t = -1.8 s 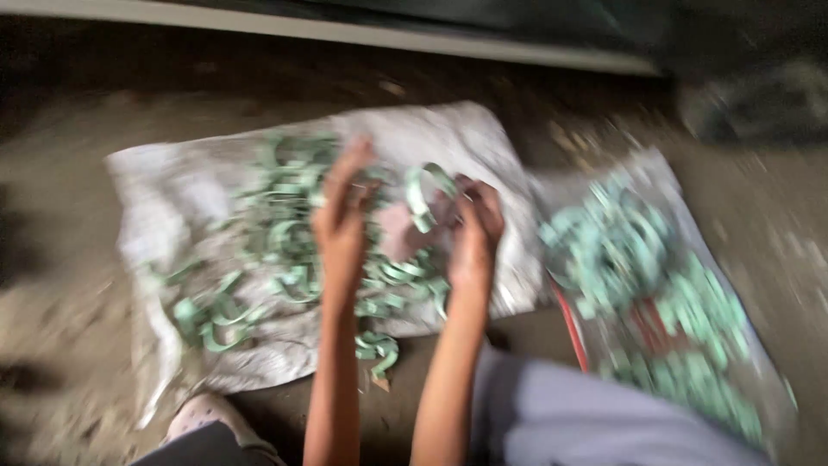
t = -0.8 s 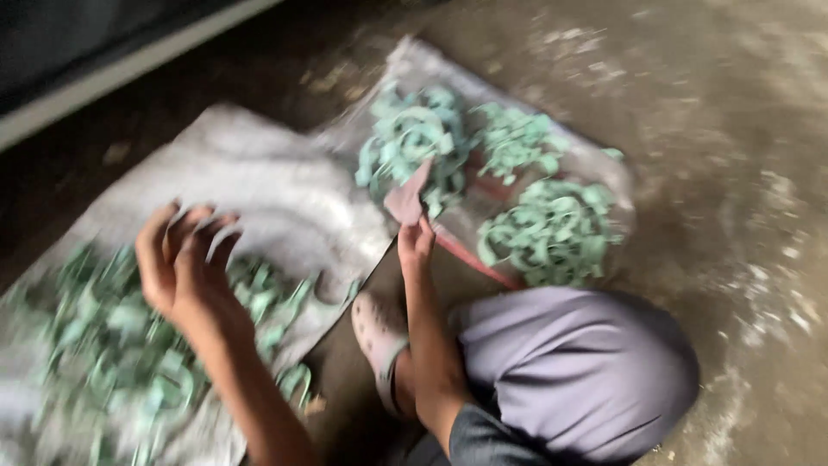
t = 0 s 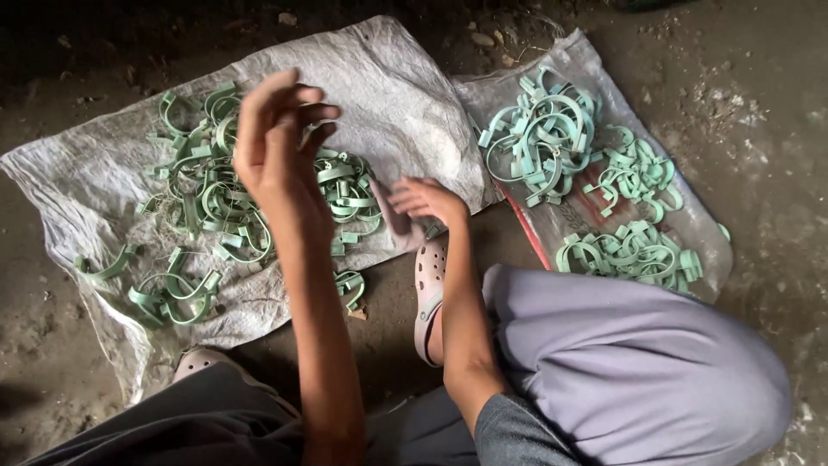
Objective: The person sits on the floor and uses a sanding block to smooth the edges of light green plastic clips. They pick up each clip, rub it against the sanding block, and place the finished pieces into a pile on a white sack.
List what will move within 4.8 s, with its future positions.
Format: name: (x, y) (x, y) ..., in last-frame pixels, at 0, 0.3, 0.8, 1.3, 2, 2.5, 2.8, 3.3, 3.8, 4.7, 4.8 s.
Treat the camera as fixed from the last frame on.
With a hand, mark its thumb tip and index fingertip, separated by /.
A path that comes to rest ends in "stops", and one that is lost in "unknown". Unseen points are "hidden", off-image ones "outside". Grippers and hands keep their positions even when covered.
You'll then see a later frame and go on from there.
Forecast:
pink sanding cloth: (395, 216) (388, 235) (371, 141) (268, 125) (342, 90) (261, 112) (352, 137) (386, 98) (254, 51) (225, 51) (223, 48)
light green plastic clip: hidden hidden hidden (258, 75) (251, 81) (185, 107) (169, 95) (199, 92) (243, 113) (203, 100) (202, 102)
left hand: (291, 112)/(292, 82) (288, 131)/(296, 104) (200, 128)/(206, 94) (160, 136)/(114, 100) (195, 113)/(196, 109) (189, 114)/(186, 119) (201, 129)/(157, 135) (224, 134)/(177, 131) (231, 135)/(199, 112) (221, 127)/(177, 96) (215, 129)/(180, 98)
right hand: (399, 180)/(389, 189) (392, 234)/(397, 228) (387, 127)/(378, 129) (251, 41)/(246, 90) (352, 53)/(345, 64) (307, 83)/(287, 62) (308, 129)/(303, 114) (345, 82)/(347, 73) (276, 59)/(272, 57) (249, 66)/(246, 59) (249, 70)/(250, 59)

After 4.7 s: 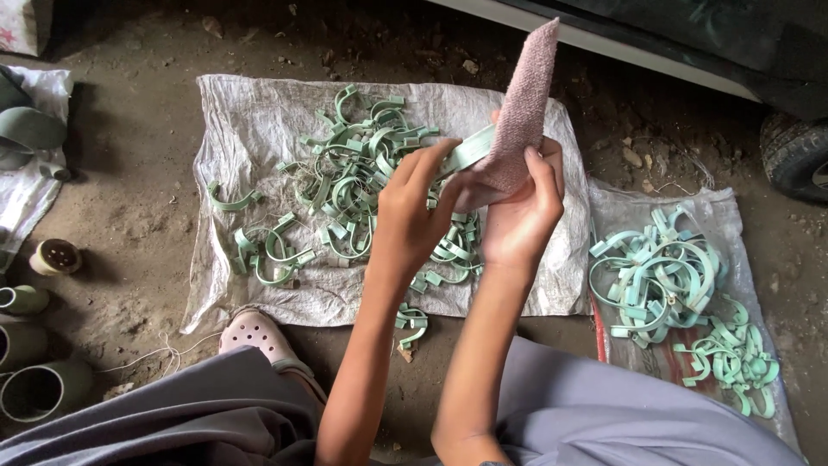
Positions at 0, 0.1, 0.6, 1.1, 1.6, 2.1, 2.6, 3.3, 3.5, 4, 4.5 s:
pink sanding cloth: (517, 123) (519, 121) (481, 127) (473, 97) (431, 143) (485, 143) (523, 166) (541, 194) (536, 224) (486, 210) (487, 192)
light green plastic clip: (471, 150) (470, 152) (461, 144) (470, 162) (454, 164) (477, 166) (477, 159) (446, 128) (445, 130) (455, 135) (444, 152)
left hand: (465, 175)/(457, 140) (458, 174)/(458, 143) (445, 173)/(449, 161) (457, 180)/(455, 152) (453, 175)/(453, 153) (461, 186)/(462, 160) (453, 171)/(457, 148) (396, 153)/(416, 142) (396, 152)/(417, 143) (412, 155)/(431, 134) (428, 161)/(436, 143)
right hand: (533, 145)/(528, 136) (532, 149)/(533, 138) (498, 146)/(502, 146) (504, 147)/(508, 140) (509, 147)/(495, 126) (527, 155)/(515, 134) (563, 157)/(554, 131) (603, 173)/(593, 155) (602, 172)/(602, 140) (507, 155)/(510, 129) (489, 162)/(499, 135)

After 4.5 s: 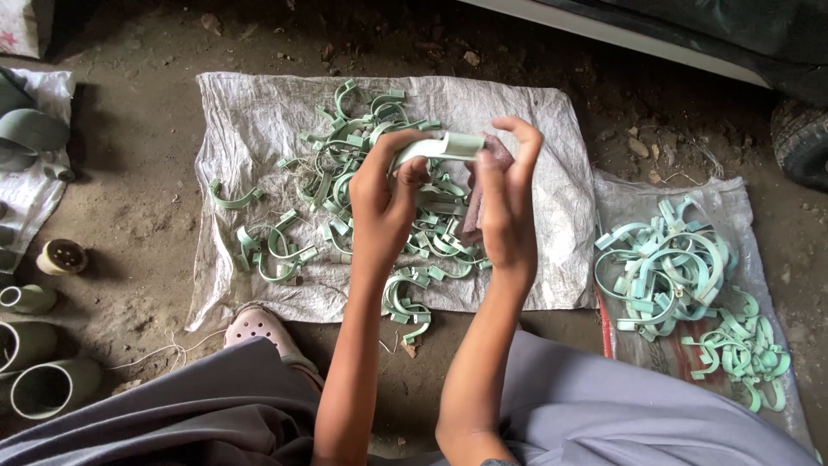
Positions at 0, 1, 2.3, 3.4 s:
pink sanding cloth: (481, 188) (453, 168) (478, 167) (490, 175)
light green plastic clip: (437, 148) (421, 142) (438, 160) (431, 154)
left hand: (421, 157)/(429, 139) (416, 155)/(413, 136) (434, 171)/(442, 155) (421, 164)/(422, 139)
right hand: (482, 157)/(493, 129) (478, 148)/(465, 154) stops

